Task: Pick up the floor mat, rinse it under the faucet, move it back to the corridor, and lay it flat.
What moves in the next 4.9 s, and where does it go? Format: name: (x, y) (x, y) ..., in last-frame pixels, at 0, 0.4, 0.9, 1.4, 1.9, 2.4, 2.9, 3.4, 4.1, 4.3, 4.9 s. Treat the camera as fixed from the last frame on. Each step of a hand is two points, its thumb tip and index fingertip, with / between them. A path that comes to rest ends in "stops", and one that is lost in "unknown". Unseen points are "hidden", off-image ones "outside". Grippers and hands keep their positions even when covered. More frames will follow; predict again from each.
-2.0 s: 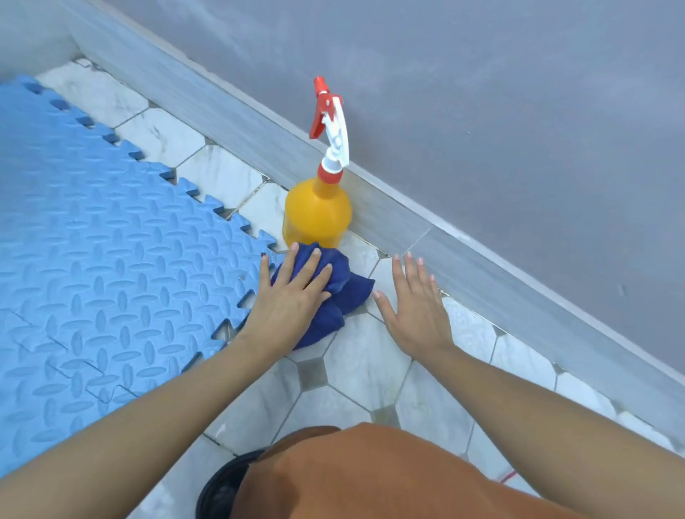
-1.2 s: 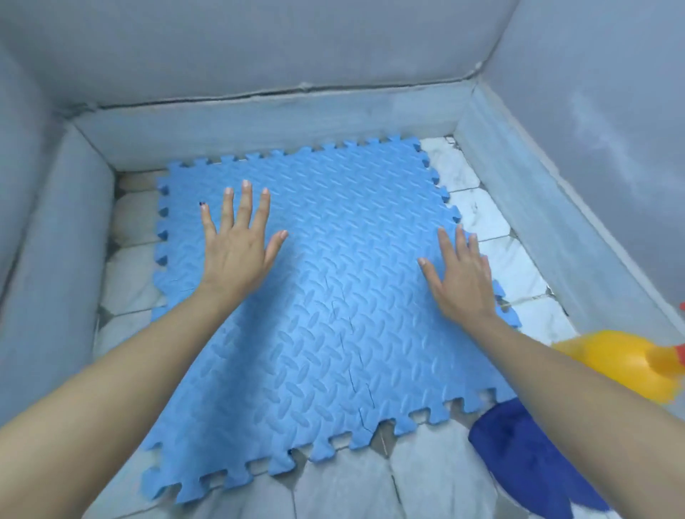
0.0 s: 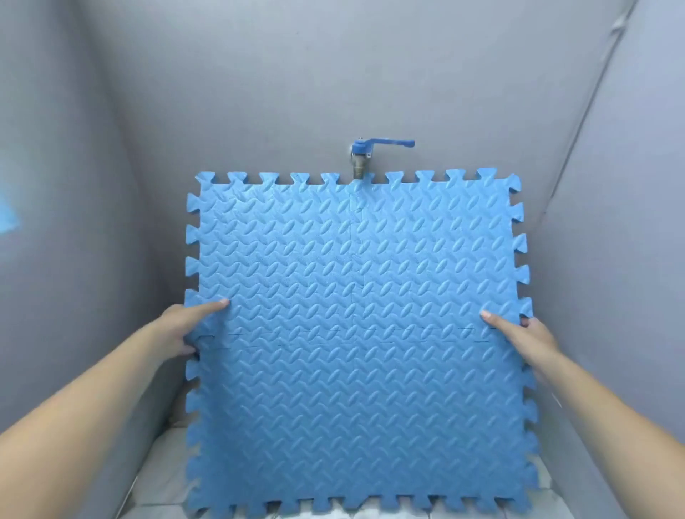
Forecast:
blue foam floor mat: (359, 338) (354, 340) (357, 329) (356, 332) (403, 354) (322, 358) (378, 361) (376, 361) (382, 367) (380, 368) (373, 366)
left hand: (234, 300)/(212, 310) (241, 301)/(197, 301) (243, 298)/(196, 305) (243, 299)/(194, 301) (294, 314)/(259, 315) (198, 310)/(143, 316) (264, 307)/(219, 310) (269, 314)/(223, 318) (268, 313)/(222, 318) (268, 313)/(220, 317) (261, 313)/(213, 316)
right hand: (478, 309)/(494, 323) (457, 307)/(497, 313) (384, 143)/(398, 145) (388, 151)/(401, 137) (504, 296)/(539, 300) (351, 280)/(383, 266) (407, 396)/(393, 363) (370, 214)/(388, 152) (394, 202)/(400, 135) (396, 203)/(401, 137) (418, 283)/(449, 249)

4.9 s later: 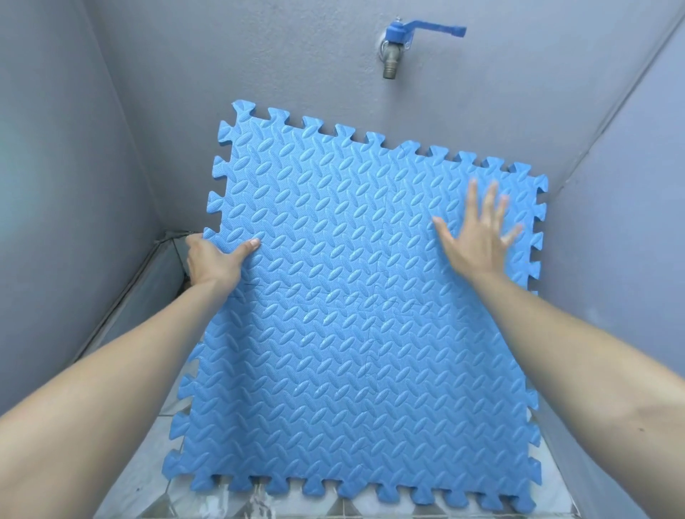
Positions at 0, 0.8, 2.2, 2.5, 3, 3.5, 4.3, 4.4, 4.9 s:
blue foam floor mat: (372, 303) (359, 312) hidden hidden hidden hidden hidden hidden hidden
left hand: (258, 237)/(202, 236) (221, 272)/(154, 259) unknown
right hand: (434, 218)/(474, 184) (545, 217)/(553, 249) unknown

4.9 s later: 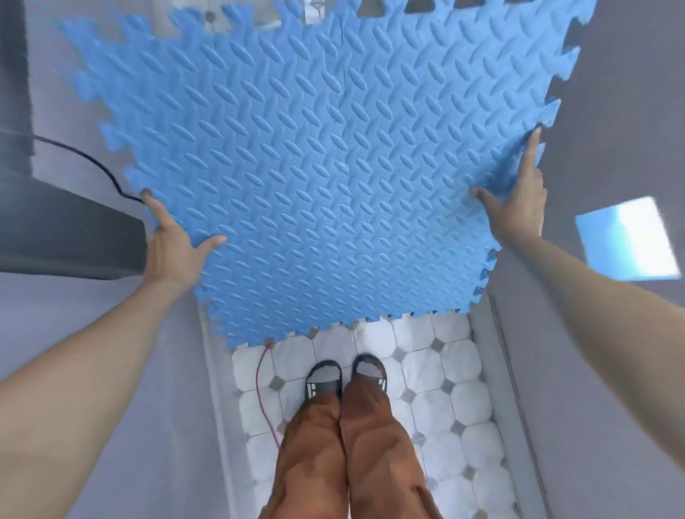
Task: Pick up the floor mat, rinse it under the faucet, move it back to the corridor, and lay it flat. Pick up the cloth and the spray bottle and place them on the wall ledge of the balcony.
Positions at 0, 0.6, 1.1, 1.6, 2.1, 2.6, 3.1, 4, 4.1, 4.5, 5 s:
blue foam floor mat: (342, 182) (355, 247) (359, 268) (359, 257) (359, 257) (359, 257) (359, 257) hidden hidden hidden hidden
left hand: (224, 235)/(141, 193) (288, 254)/(253, 231) (303, 270)/(277, 244) (352, 251)/(342, 231) (478, 324)/(477, 313) outside/(544, 509) outside outside outside outside unknown
right hand: (472, 187)/(543, 129) (426, 224)/(444, 199) (409, 256)/(425, 232) (454, 295)/(476, 291) (540, 457)/(550, 463) outside outside outside outside outside unknown

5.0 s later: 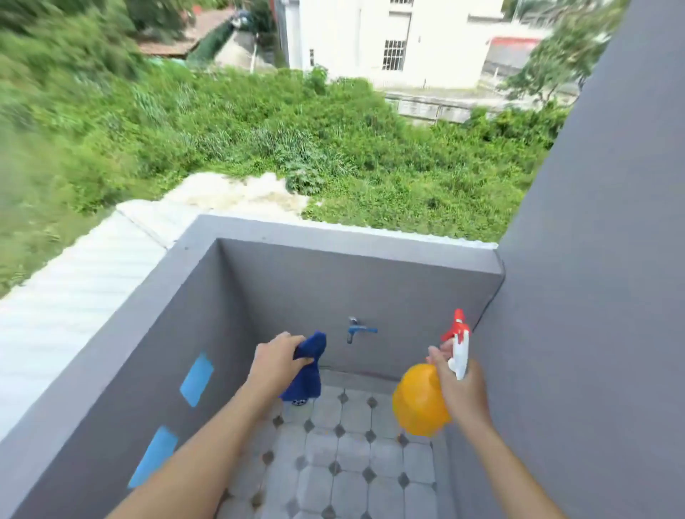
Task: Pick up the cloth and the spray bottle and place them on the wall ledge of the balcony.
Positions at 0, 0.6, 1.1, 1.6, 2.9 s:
dark blue cloth: (306, 369) (324, 228) (329, 226) (326, 238) (326, 226)
yellow spray bottle: (426, 394) (402, 221) (386, 227) stops
left hand: (308, 358)/(303, 361) (333, 214)/(324, 219) (336, 218)/(330, 217) (328, 238)/(328, 232) (335, 224)/(323, 205)
right hand: (432, 353)/(438, 356) (402, 173)/(406, 177) (387, 181)/(389, 187) (394, 195)/(395, 197) (376, 206)/(403, 202)

